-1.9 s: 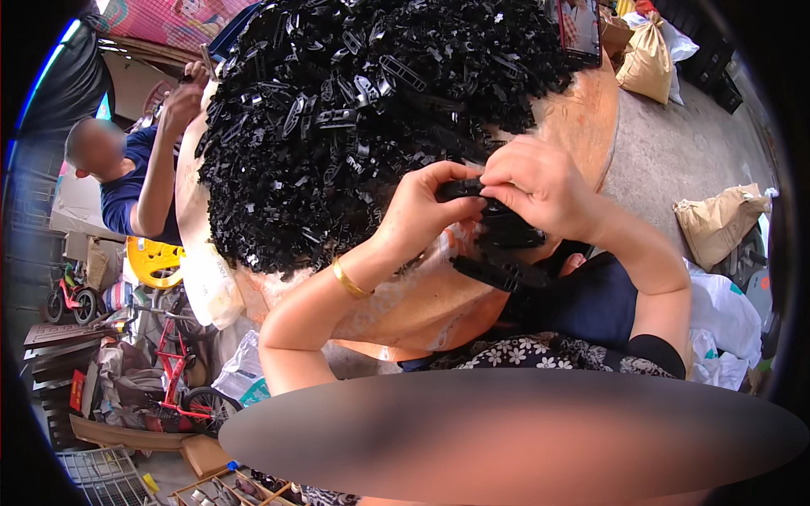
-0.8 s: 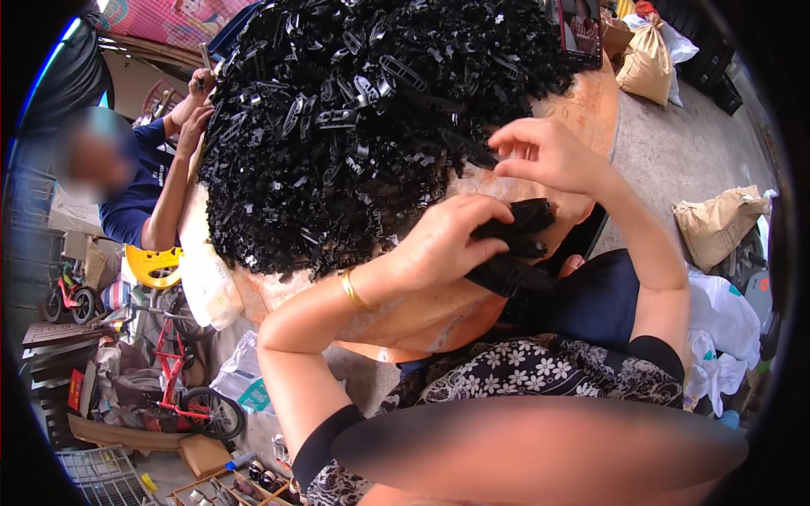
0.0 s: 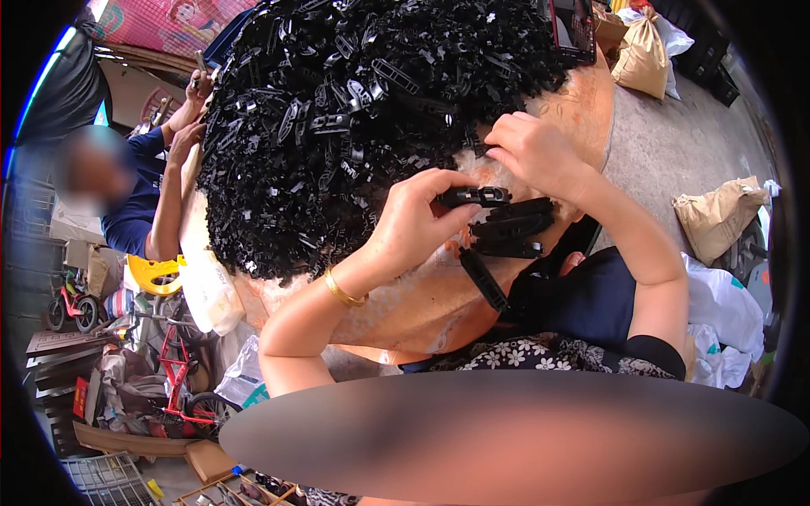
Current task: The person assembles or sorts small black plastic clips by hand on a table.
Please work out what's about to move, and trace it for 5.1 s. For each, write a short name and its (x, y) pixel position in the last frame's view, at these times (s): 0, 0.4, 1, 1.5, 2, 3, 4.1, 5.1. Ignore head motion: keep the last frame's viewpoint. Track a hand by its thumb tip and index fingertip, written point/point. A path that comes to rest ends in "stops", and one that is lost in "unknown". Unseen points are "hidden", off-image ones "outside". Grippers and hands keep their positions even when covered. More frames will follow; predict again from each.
black plastic clip: (475, 196) (464, 187) (467, 189) (461, 182) (456, 214) (499, 210) (498, 234) (498, 234)
left hand: (463, 209)/(468, 186) (467, 195)/(467, 180) (468, 196)/(468, 177) (454, 176)/(465, 166) (459, 179)/(475, 198) (418, 151)/(413, 116) (475, 201)/(467, 180) (465, 195)/(464, 163)
right hand: (493, 154)/(494, 140) (485, 178)/(482, 165) (492, 172)/(491, 165) (497, 171)/(495, 166) (499, 206)/(482, 200) (513, 208)/(499, 197) (486, 186)/(485, 179) (479, 196)/(469, 166)

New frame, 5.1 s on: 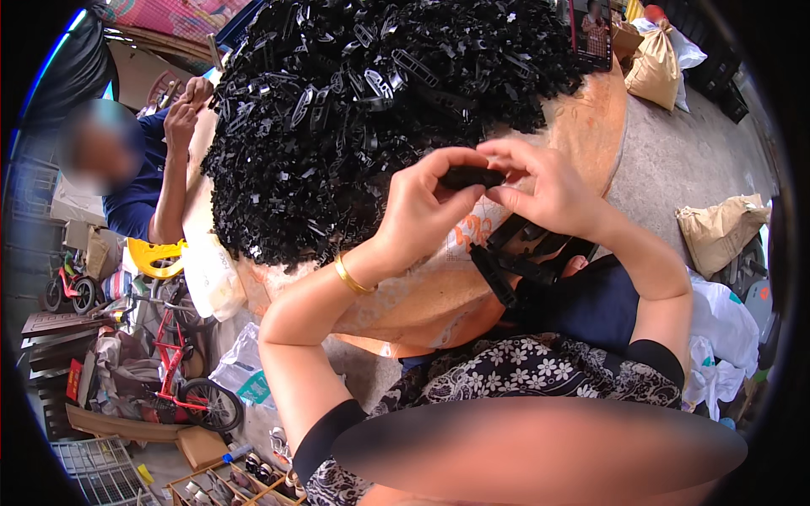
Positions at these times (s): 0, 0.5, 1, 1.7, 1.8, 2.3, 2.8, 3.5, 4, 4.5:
black plastic clip: (472, 178) (487, 218) (502, 249) stops
black plastic clip: hidden hidden (340, 147) (461, 170) (464, 170) (468, 170) (462, 171) (463, 205) (483, 191) (501, 228)
left hand: (480, 190)/(480, 158) (382, 163)/(364, 132) (329, 163)/(323, 151) (460, 168)/(456, 155) (458, 173)/(449, 142) (464, 175)/(461, 149) (447, 152)/(452, 125) (468, 175)/(477, 192) (475, 209)/(480, 174) (375, 139)/(341, 137)
right hand: (494, 192)/(485, 161) (506, 205)/(497, 193) (498, 141)/(493, 128) (493, 167)/(495, 158) (496, 161)/(497, 153) (496, 170)/(492, 164) (502, 167)/(498, 162) (508, 206)/(488, 193) (503, 200)/(492, 172) (501, 221)/(493, 208)

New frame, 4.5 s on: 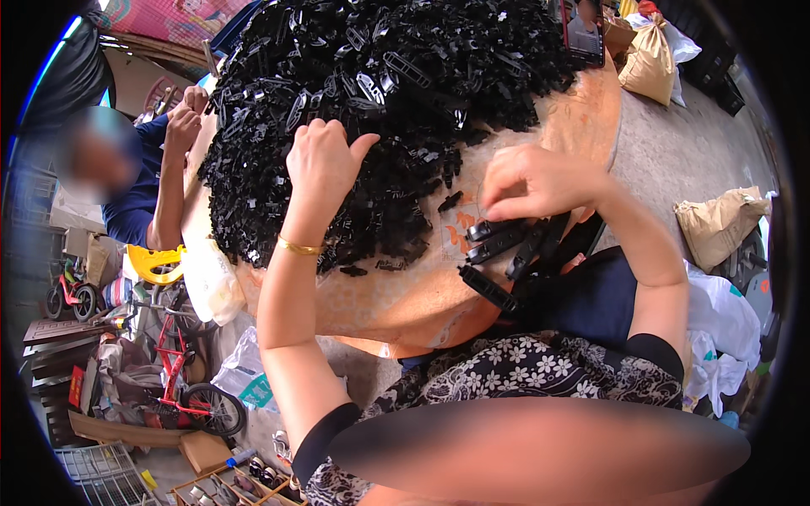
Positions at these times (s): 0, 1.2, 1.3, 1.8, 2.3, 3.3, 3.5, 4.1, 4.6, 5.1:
black plastic clip: hidden (470, 166) (470, 165) (449, 161) (462, 182) (498, 207) stops
black plastic clip: hidden hidden hidden hidden hidden hidden hidden (359, 121) (461, 163) (466, 156)
left hand: (372, 139)/(338, 138) (448, 165)/(455, 149) (451, 166)/(457, 149) (444, 151)/(447, 131) (462, 167)/(472, 174) (393, 125)/(356, 124) (376, 134)/(346, 138) (369, 121)/(360, 104) (466, 176)/(462, 149) (460, 167)/(457, 143)
right hand: (498, 219)/(490, 206) (492, 163)/(491, 154) (494, 164)/(493, 156) (502, 163)/(501, 157) (507, 193)/(486, 184) (511, 210)/(501, 192) (487, 148)/(481, 133) (501, 141)/(492, 131) (484, 161)/(479, 144) (488, 157)/(485, 146)

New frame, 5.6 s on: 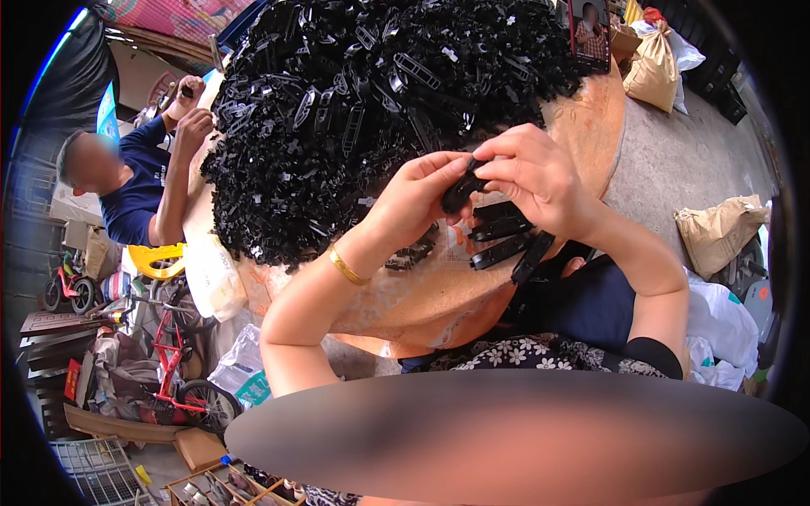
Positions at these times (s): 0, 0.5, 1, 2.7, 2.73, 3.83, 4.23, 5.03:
black plastic clip: (464, 186) (471, 188) (506, 183) hidden hidden hidden (512, 222) (512, 222)
black plastic clip: hidden hidden hidden (476, 176) (476, 175) (486, 194) (495, 184) (502, 205)
left hand: (459, 158)/(481, 164) (469, 209)/(475, 175) (478, 190)/(478, 151) (480, 192)/(475, 168) (480, 191)/(474, 167) (475, 210)/(479, 176) (449, 136)/(454, 109) (470, 159)/(460, 134)
right hand: (493, 182)/(487, 169) (496, 198)/(485, 175) (519, 188)/(508, 168) (500, 176)/(502, 169) (501, 177)/(502, 170) (501, 204)/(489, 174) (512, 185)/(504, 171) (532, 122)/(533, 115)

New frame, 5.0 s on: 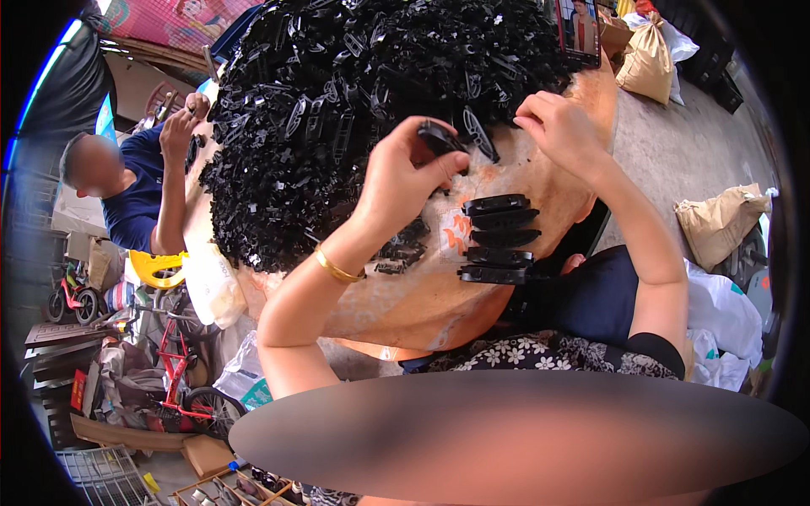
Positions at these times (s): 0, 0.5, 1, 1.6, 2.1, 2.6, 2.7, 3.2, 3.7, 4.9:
black plastic clip: (443, 143) (465, 173) (466, 171) (462, 198) (470, 188) (502, 204) (504, 201) hidden hidden hidden
black plastic clip: (480, 134) (480, 134) (480, 134) (480, 134) (480, 134) (480, 134) (479, 128) (458, 173) (476, 184) (466, 174)
left hand: (462, 159)/(452, 135) (468, 181)/(468, 159) (473, 179)/(471, 154) (460, 163)/(479, 173) (473, 207)/(474, 178) (498, 232)/(507, 202) (496, 230)/(504, 199) (469, 179)/(466, 158) (468, 185)/(470, 164) (458, 166)/(464, 143)
right hand: (524, 119)/(525, 112) (499, 156)/(495, 148) (496, 173)/(491, 164) (501, 195)/(487, 189) (495, 196)/(483, 167) (491, 139)/(486, 106) (489, 139)/(482, 105) (500, 165)/(494, 143) (526, 131)/(517, 120) (502, 168)/(494, 159)

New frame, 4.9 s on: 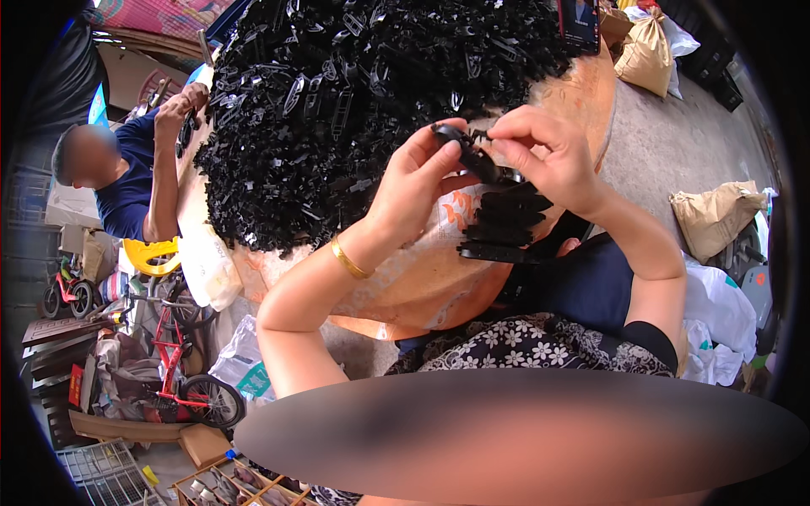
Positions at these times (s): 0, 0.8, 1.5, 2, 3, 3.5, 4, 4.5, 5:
black plastic clip: (466, 152) (475, 169) (490, 176) stops
black plastic clip: hidden hidden hidden (451, 124) (454, 140) (443, 137) (452, 146) (465, 179) (477, 213)
black plastic clip: hidden hidden hidden hidden hidden hidden (502, 46) (506, 41) (446, 135)
left hand: (457, 145)/(463, 123) (477, 182)/(480, 157) (504, 240)/(516, 208) (448, 143)/(447, 100) (461, 151)/(458, 133) (451, 144)/(450, 125) (463, 158)/(453, 123) (496, 210)/(504, 159) (448, 146)/(447, 114)
right hand: (501, 148)/(494, 139) (492, 172)/(480, 146) (476, 88)/(466, 58) (478, 114)/(467, 92) (476, 133)/(470, 119) (474, 150)/(475, 137) (475, 153)/(461, 130) (515, 52)/(516, 36) (489, 139)/(477, 112)

